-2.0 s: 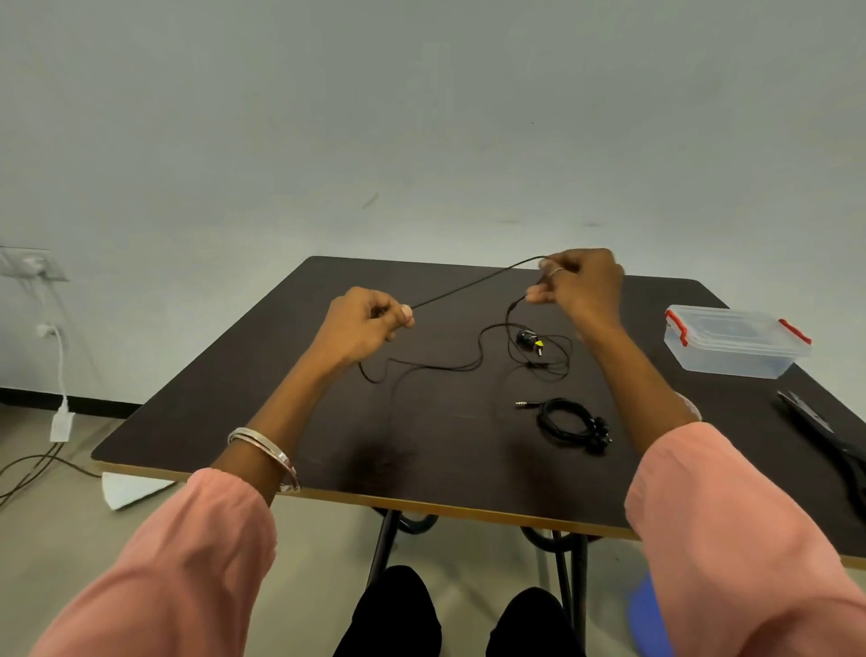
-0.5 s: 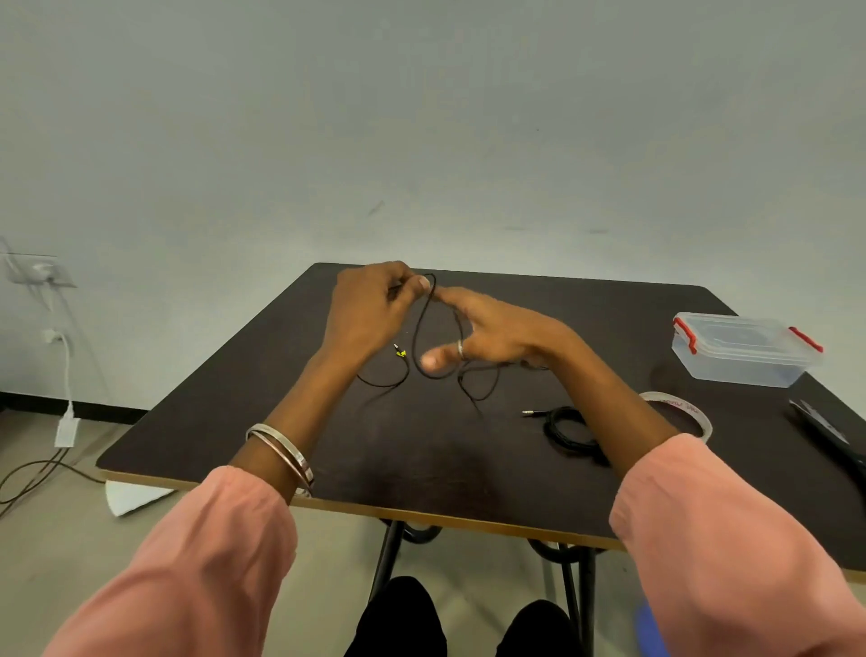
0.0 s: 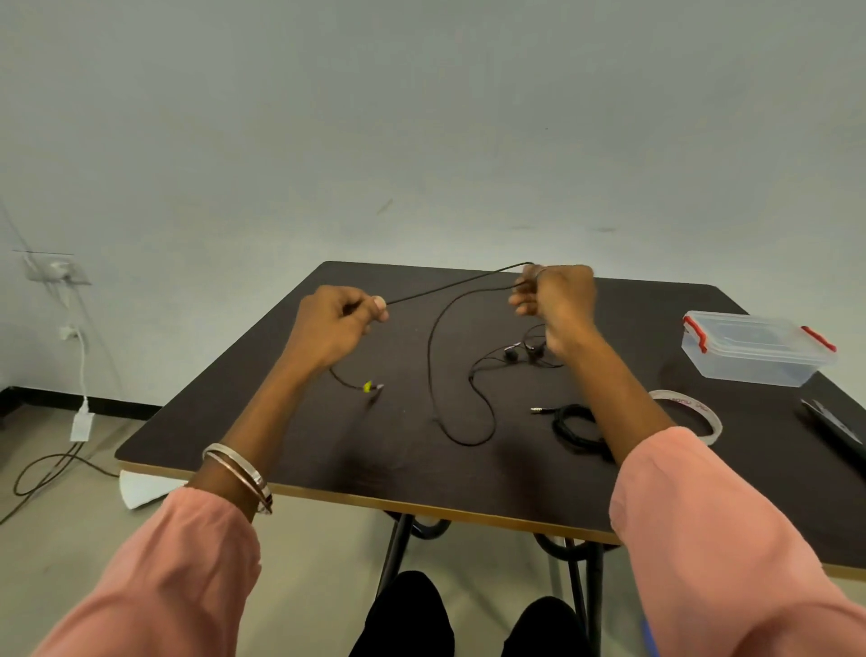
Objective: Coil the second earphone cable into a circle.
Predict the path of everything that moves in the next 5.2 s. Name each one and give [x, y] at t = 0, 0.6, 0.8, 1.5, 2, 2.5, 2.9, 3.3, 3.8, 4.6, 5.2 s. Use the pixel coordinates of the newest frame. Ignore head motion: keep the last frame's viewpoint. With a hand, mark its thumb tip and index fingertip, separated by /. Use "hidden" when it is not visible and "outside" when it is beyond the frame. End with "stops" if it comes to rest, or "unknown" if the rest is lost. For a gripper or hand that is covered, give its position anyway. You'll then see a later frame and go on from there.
black earphones with yellow tag: [453, 332] [457, 372] [456, 358] [455, 368] [443, 350] [449, 379] [456, 375] [411, 357] [421, 369] [428, 361] [396, 366]
left hand: [380, 295]/[383, 316] [422, 306]/[431, 331] [415, 320]/[427, 345] [424, 342]/[437, 353] [400, 332]/[406, 313] [433, 361]/[428, 331] [452, 384]/[469, 360] [390, 328]/[401, 307] [415, 351]/[410, 323] [408, 342]/[431, 326] [378, 333]/[387, 329]
right hand: [537, 277]/[519, 282] [428, 341]/[424, 327] [463, 306]/[458, 309] [445, 342]/[428, 340] [417, 376]/[428, 384] [436, 354]/[437, 361] [446, 334]/[454, 335] [420, 371]/[418, 374] [437, 346]/[427, 338] [446, 333]/[439, 338] [414, 381]/[407, 377]

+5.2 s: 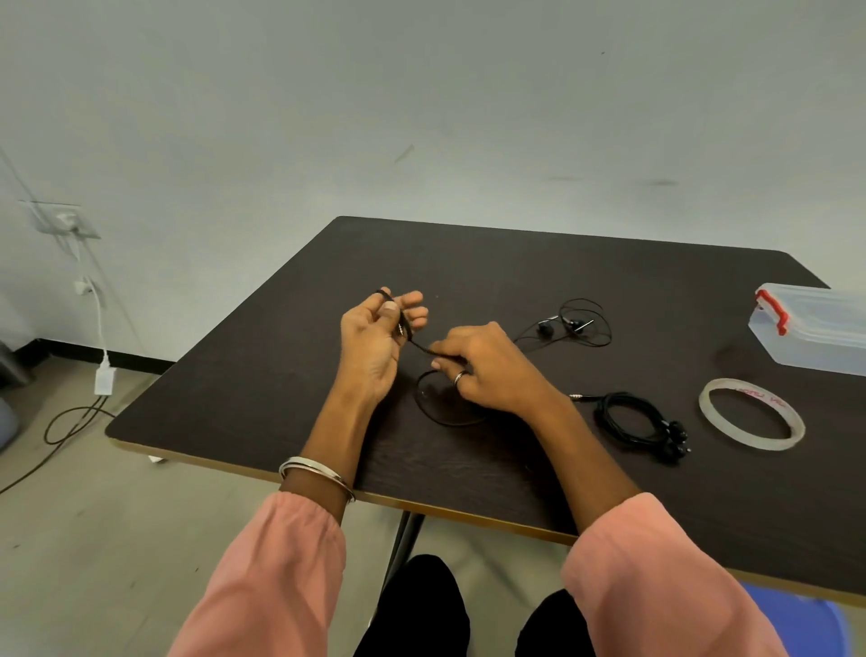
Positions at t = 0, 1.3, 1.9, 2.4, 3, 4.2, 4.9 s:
black earphones with yellow tag: [414, 341] [408, 334] [446, 336] [465, 341] [403, 320] [447, 325] [394, 323]
left hand: [394, 303]/[405, 298] [392, 300]/[399, 284] [437, 331]/[451, 309] [452, 322]/[482, 333] [389, 297]/[395, 282] [422, 298]/[460, 307] [386, 294]/[395, 286]
right hand: [435, 360]/[427, 355] [437, 371]/[429, 354] [483, 294]/[473, 289] [498, 285]/[492, 282] [446, 366]/[431, 351] [476, 301]/[470, 304] [432, 372]/[425, 364]

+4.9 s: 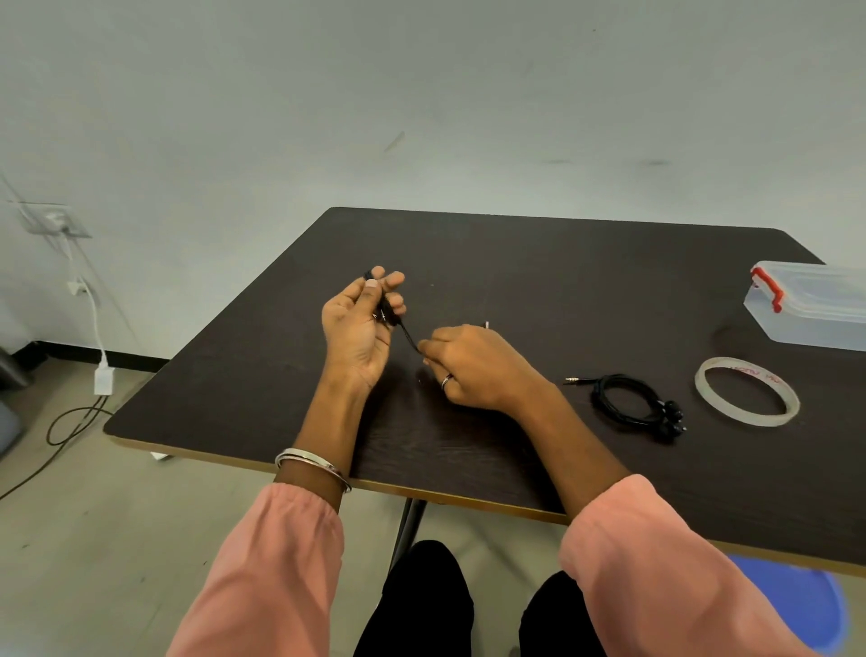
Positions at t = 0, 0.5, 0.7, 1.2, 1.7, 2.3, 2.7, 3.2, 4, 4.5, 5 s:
black earphones with yellow tag: [388, 312] [432, 329] [447, 328] [483, 353] [497, 367] [506, 370] [509, 368] [496, 365] [523, 413] stops
left hand: [379, 282]/[389, 274] [427, 308]/[441, 295] [442, 316]/[463, 326] [474, 326]/[471, 353] [481, 328]/[492, 353] [484, 335]/[493, 345] [481, 328]/[488, 343] [469, 318]/[485, 341] [516, 368]/[510, 370] [521, 373]/[511, 365] [508, 378]/[501, 363]
right hand: [428, 359]/[421, 351] [459, 304]/[450, 302] [472, 312]/[452, 303] [504, 312]/[485, 307] [498, 355]/[488, 334] [520, 353]/[499, 350] [517, 347]/[499, 336] [512, 370]/[508, 328] [537, 410]/[541, 380] [535, 428]/[530, 403] [542, 422]/[533, 406]

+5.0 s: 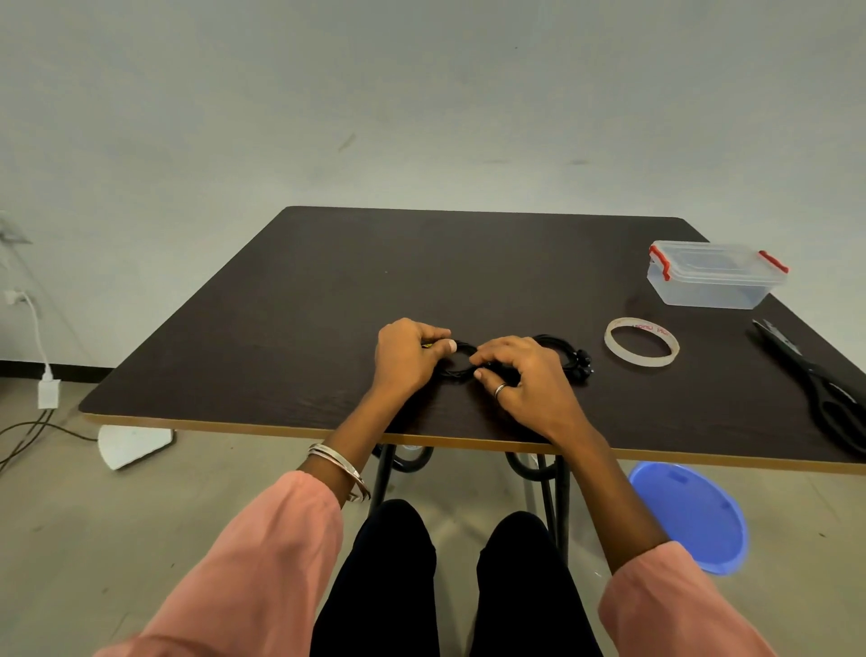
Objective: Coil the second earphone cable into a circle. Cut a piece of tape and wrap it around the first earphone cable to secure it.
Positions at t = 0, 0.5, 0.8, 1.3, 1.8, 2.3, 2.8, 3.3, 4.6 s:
roll of clear tape: [641, 341] [637, 338] [635, 335] [622, 323] [644, 320] [648, 324] [662, 329] [659, 329] [714, 349]
left hand: [452, 340]/[446, 330] [452, 291]/[453, 305] [549, 303]/[555, 293] [591, 327]/[585, 291] [618, 329]/[615, 316] [614, 322]/[616, 323] [631, 331]/[627, 326] [615, 326]/[616, 331] [596, 319]/[597, 327]
right hand: [479, 371]/[471, 359] [594, 311]/[592, 307] [615, 343]/[620, 338] [630, 338]/[625, 330] [622, 323]/[625, 323] [626, 334]/[628, 331] [632, 336]/[638, 338] [624, 342]/[633, 332] [783, 365]/[789, 347]

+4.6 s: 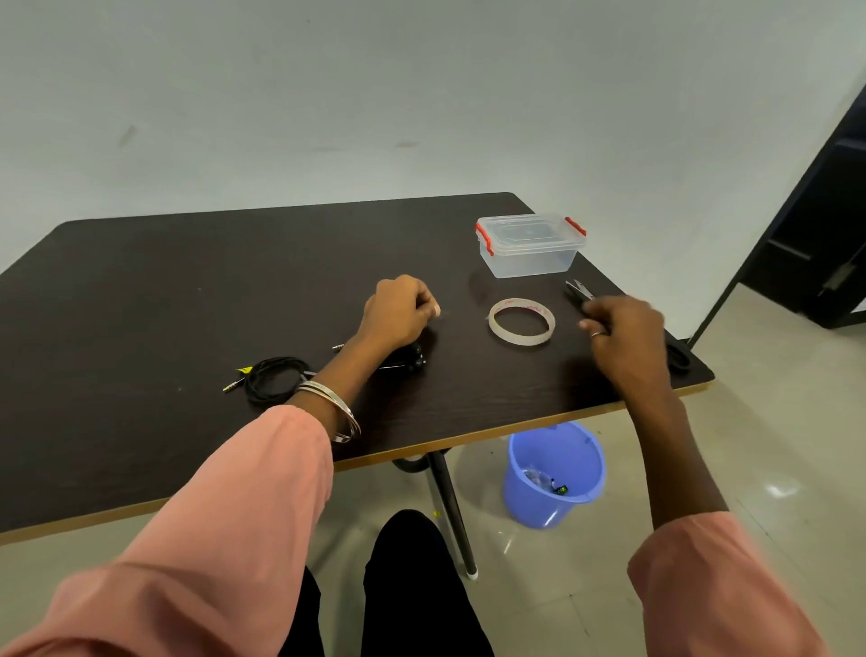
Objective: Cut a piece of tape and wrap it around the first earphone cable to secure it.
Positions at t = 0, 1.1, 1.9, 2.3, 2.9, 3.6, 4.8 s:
black scissors: [602, 317] [529, 326] [500, 311] [493, 311] [506, 302] [580, 343] [565, 359]
small piece of clear tape: hidden hidden hidden hidden hidden [425, 280] [281, 300]
left hand: [428, 306]/[431, 314] [428, 280]/[431, 286] [432, 288]/[435, 290] [433, 287]/[436, 291] [403, 286]/[411, 294] [411, 284]/[424, 279] [270, 306]/[281, 301]
right hand: [584, 323]/[588, 305] [537, 384]/[579, 323] [534, 341]/[531, 292] [529, 318]/[526, 276] [528, 339]/[551, 288] [574, 366]/[609, 371] [278, 295]/[279, 296]

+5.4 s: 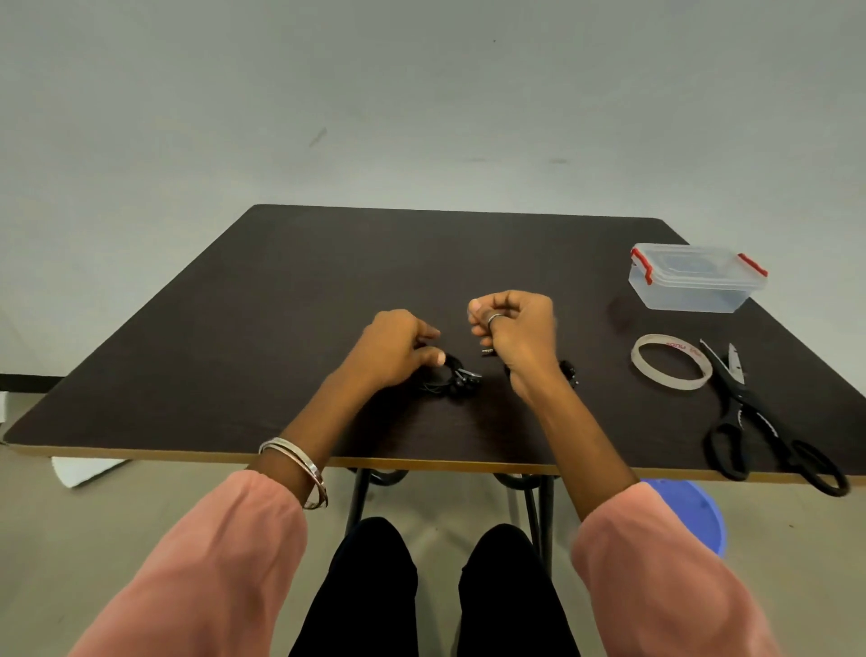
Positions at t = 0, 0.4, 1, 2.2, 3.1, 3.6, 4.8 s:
black earphones with yellow tag: [447, 377] [441, 369] [436, 368] [454, 370] [470, 372] [475, 378] [480, 375]
small piece of clear tape: [475, 310] [453, 325] [438, 330] [457, 333] [478, 338] stops
left hand: [440, 355]/[438, 335] [433, 339]/[431, 338] [435, 329]/[440, 327] [450, 332]/[452, 325] [471, 339]/[465, 321] [472, 335]/[463, 307] [468, 339]/[462, 332]
right hand: [477, 301]/[474, 310] [456, 316]/[452, 326] [444, 331]/[439, 319] [462, 337]/[454, 326] [485, 342]/[492, 319] [482, 341]/[479, 328] [517, 353]/[480, 338]

